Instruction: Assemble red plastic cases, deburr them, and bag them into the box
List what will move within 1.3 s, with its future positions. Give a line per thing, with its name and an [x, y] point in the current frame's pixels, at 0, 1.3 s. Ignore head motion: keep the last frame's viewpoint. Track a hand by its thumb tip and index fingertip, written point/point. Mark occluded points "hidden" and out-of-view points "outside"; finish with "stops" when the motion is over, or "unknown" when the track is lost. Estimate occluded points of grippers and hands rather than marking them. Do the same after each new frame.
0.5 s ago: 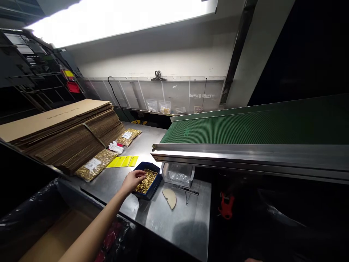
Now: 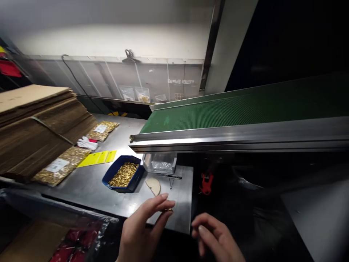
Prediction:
small brass insert: [170, 210] [198, 233]
right hand: [196, 227]/[188, 229] [201, 230]/[195, 237]

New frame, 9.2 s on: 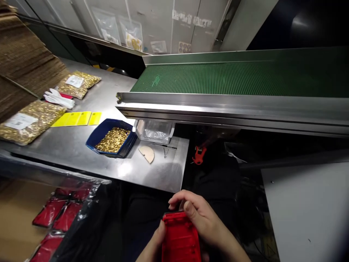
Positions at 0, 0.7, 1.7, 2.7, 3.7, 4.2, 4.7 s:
red plastic case with black trim: [180, 239] [206, 240] [198, 231] [199, 232] [161, 243] [174, 239] [184, 236]
metal nail clipper: [166, 152] [166, 152] [166, 152] [166, 152] [165, 157] [187, 193] [182, 219]
right hand: [183, 201]/[169, 205] [208, 199]/[198, 211] [203, 189]/[197, 201] [203, 189]/[195, 199] [166, 157]/[163, 160] [188, 194]/[184, 191] [186, 226]/[182, 219]

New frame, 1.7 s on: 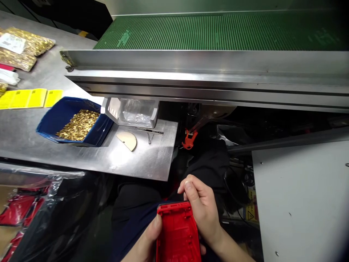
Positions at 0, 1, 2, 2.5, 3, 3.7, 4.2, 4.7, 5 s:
red plastic case with black trim: [177, 234] [178, 235] [133, 250] [152, 239] [160, 240] [165, 246] [168, 244] [166, 249] [164, 245]
metal nail clipper: [150, 137] [150, 137] [147, 145] [169, 187] [161, 218] [165, 221] [179, 176] [177, 177] [173, 171]
left hand: [161, 213]/[192, 215] [163, 210]/[197, 221] [119, 219]/[154, 214] [133, 208]/[163, 210] [164, 251]/[177, 209] [177, 255]/[182, 229] [163, 247]/[176, 223] outside/[174, 224] [157, 261]/[174, 224]
right hand: [186, 183]/[179, 197] [186, 183]/[177, 195] [148, 146]/[145, 149] [169, 188]/[165, 185] [165, 226]/[160, 219] [168, 226]/[162, 223] [174, 183]/[174, 178] [173, 183]/[173, 178] [169, 176]/[170, 172]

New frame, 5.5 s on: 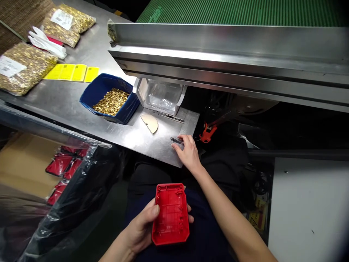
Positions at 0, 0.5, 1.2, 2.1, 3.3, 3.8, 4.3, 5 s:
red plastic case with black trim: [171, 214] [162, 186] [160, 178] [139, 214] [158, 218] stops
beige half-round deburring pad: [151, 124] [151, 124] [151, 124] [149, 124] [175, 229] [178, 212] [173, 213] [170, 224]
left hand: [159, 208]/[183, 199] [154, 179]/[167, 178] [132, 172]/[154, 165] [129, 191]/[147, 186] [156, 186]/[167, 189] [157, 187]/[168, 189] [155, 188]/[167, 190] [154, 187]/[165, 189]
right hand: [175, 144]/[177, 139] [167, 208]/[166, 200] [168, 158]/[164, 163] [147, 130]/[149, 125] [179, 230]/[180, 227] [180, 224]/[182, 224] [177, 224]/[177, 225] [176, 223]/[176, 224]

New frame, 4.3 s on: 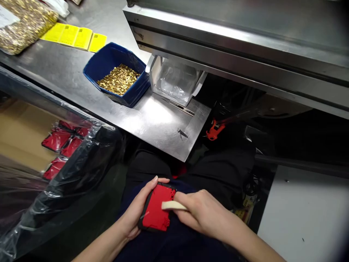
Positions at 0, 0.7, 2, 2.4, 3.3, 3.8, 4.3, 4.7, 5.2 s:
red plastic case with black trim: [158, 207] [158, 207] [154, 206] [155, 208] [155, 208] [154, 207] [154, 206] [152, 200] [142, 191]
beige half-round deburring pad: [174, 206] [170, 216] [173, 203] [162, 219] [169, 211] [160, 208] [169, 216] [164, 190] [156, 114]
left hand: [159, 179]/[169, 182] [157, 178]/[167, 181] [154, 178]/[165, 181] [155, 179]/[166, 181] [156, 178]/[167, 183] [157, 178]/[167, 183] [155, 177]/[165, 180] [154, 174]/[163, 178] [137, 171]/[147, 168]
right hand: [178, 218]/[179, 219] [177, 217]/[178, 218] [171, 214]/[171, 215] [167, 219]/[169, 218] [168, 215]/[169, 216] [167, 217]/[168, 216] [171, 216]/[171, 216] [166, 199]/[166, 195] [180, 118]/[180, 116]

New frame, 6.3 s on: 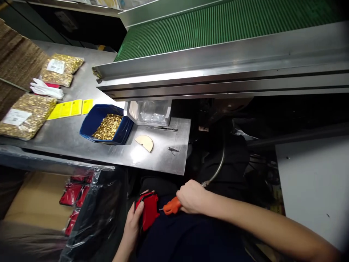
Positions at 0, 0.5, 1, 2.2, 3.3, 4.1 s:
red plastic case with black trim: [148, 210] [152, 215] [149, 205] [162, 206] [164, 221] [176, 219]
orange air blow gun: [173, 206] [185, 200] [174, 197] [200, 138] stops
left hand: [146, 199]/[147, 191] [153, 222]/[155, 193] [154, 206]/[150, 185] [173, 212]/[161, 188] [175, 241]/[152, 192] [169, 242]/[168, 194]
right hand: [179, 210]/[185, 201] [187, 213]/[200, 200] [174, 212]/[187, 195] [202, 136]/[199, 130] [205, 168]/[199, 163] [185, 195]/[179, 196]

